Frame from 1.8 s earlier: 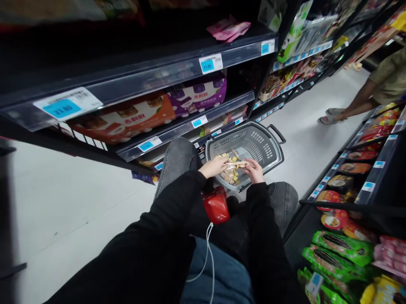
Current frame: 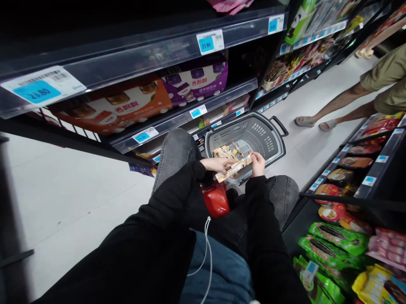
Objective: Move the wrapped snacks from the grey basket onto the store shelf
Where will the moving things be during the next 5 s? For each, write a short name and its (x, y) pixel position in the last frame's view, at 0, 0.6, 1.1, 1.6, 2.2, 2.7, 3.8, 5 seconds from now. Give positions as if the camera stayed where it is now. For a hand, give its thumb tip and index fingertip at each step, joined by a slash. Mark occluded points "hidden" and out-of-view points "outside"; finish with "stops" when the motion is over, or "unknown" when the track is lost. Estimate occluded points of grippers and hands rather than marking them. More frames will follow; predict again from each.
beige wrapped snack bar: (234, 168) (239, 164) (240, 167) (239, 161) (237, 162) (226, 166) (227, 155) (217, 154)
left hand: (229, 178)/(243, 170) (232, 171)/(239, 166) (227, 177)/(242, 170) (234, 167)/(236, 170) (234, 169)/(236, 169) (237, 167)/(233, 170) (223, 142)/(223, 137) (210, 129)/(215, 131)
right hand: (251, 154)/(248, 154) (257, 155)/(255, 154) (255, 155)/(253, 155) (257, 153)/(255, 150) (252, 154)/(253, 151) (237, 160)/(239, 158) unknown

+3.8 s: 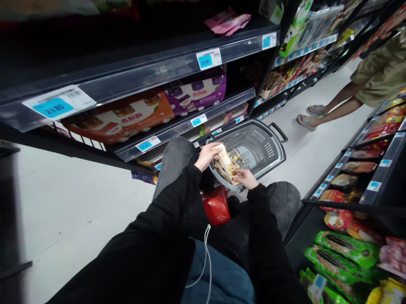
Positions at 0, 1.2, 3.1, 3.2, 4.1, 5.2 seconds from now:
beige wrapped snack bar: (226, 162) (217, 161) (226, 172) (225, 172) hidden hidden
pink wrapped snack bar: hidden hidden outside outside (253, 71) (234, 165)
left hand: (223, 149)/(223, 145) (210, 137)/(215, 139) (218, 75)/(223, 75) (220, 32)/(225, 28) (220, 77)/(223, 79) (223, 161)/(224, 158)

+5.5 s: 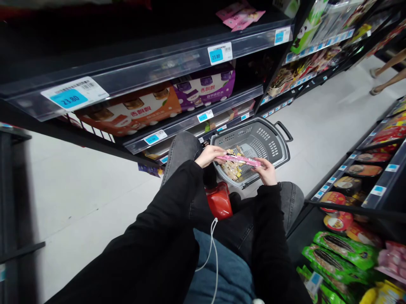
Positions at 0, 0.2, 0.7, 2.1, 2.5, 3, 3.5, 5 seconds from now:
pink wrapped snack bar: (240, 160) (240, 159) (239, 162) (227, 170) (244, 164) (242, 154) (227, 156) (246, 153)
left hand: (227, 155)/(227, 154) (226, 155)/(226, 154) (226, 155)/(227, 154) (240, 164)/(235, 168) (234, 171)/(238, 170) (227, 149)/(228, 147) (234, 154)/(232, 148) (235, 158)/(235, 155)
right hand: (254, 166)/(254, 160) (253, 167)/(253, 162) (254, 168)/(253, 165) (240, 158)/(240, 152) (261, 153)/(259, 150) (259, 155)/(256, 153) (221, 167)/(222, 167) (265, 153)/(267, 148)

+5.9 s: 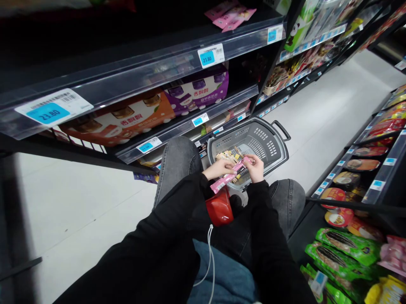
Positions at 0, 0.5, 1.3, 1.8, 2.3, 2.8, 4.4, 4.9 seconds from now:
pink wrapped snack bar: (228, 176) (243, 163) (249, 168) (248, 168) (245, 164) (241, 160) (226, 179) (227, 180)
pink wrapped snack bar: hidden hidden hidden hidden hidden hidden outside (201, 3)
left hand: (237, 174)/(235, 173) (233, 161)/(236, 157) (235, 178)/(234, 178) (236, 177)/(232, 179) (233, 178)/(235, 167) (232, 158)/(233, 162) (224, 25)/(223, 16) (190, 9)/(183, 14)
right hand: (243, 160)/(245, 156) (264, 158)/(262, 156) (268, 154)/(266, 164) (268, 154)/(265, 163) (263, 157)/(264, 155) (261, 156)/(260, 159) (229, 178)/(230, 179) unknown

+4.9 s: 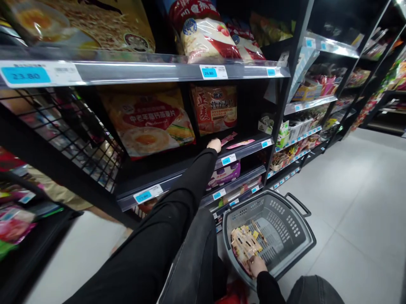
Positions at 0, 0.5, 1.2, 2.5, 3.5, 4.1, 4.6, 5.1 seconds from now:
pink wrapped snack bar: (227, 139) (244, 196) (256, 241) (265, 255) (255, 240) (248, 238) (249, 233) (254, 235)
left hand: (222, 143)/(219, 143) (230, 200)/(232, 202) (245, 241)/(246, 242) (250, 269)/(258, 260) (246, 239)/(246, 235) (237, 223)/(236, 222) (238, 224)/(238, 223) (244, 236)/(243, 230)

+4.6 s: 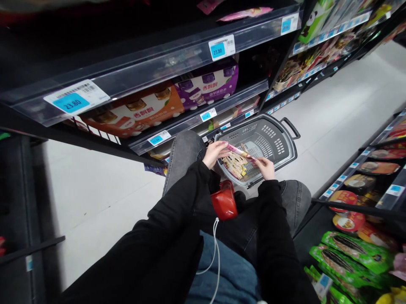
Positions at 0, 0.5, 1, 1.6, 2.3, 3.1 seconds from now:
pink wrapped snack bar: (240, 152) (244, 154) (242, 156) (238, 156) (232, 155) (253, 159)
left hand: (229, 144)/(228, 144) (234, 154)/(233, 150) (235, 155)/(229, 150) (227, 142)/(228, 141) (238, 155)/(240, 154) (240, 167)/(239, 167)
right hand: (254, 160)/(255, 161) (257, 161)/(261, 157) (253, 160)/(259, 160) (248, 167)/(249, 168) (236, 161)/(238, 155) (269, 156)/(270, 158)

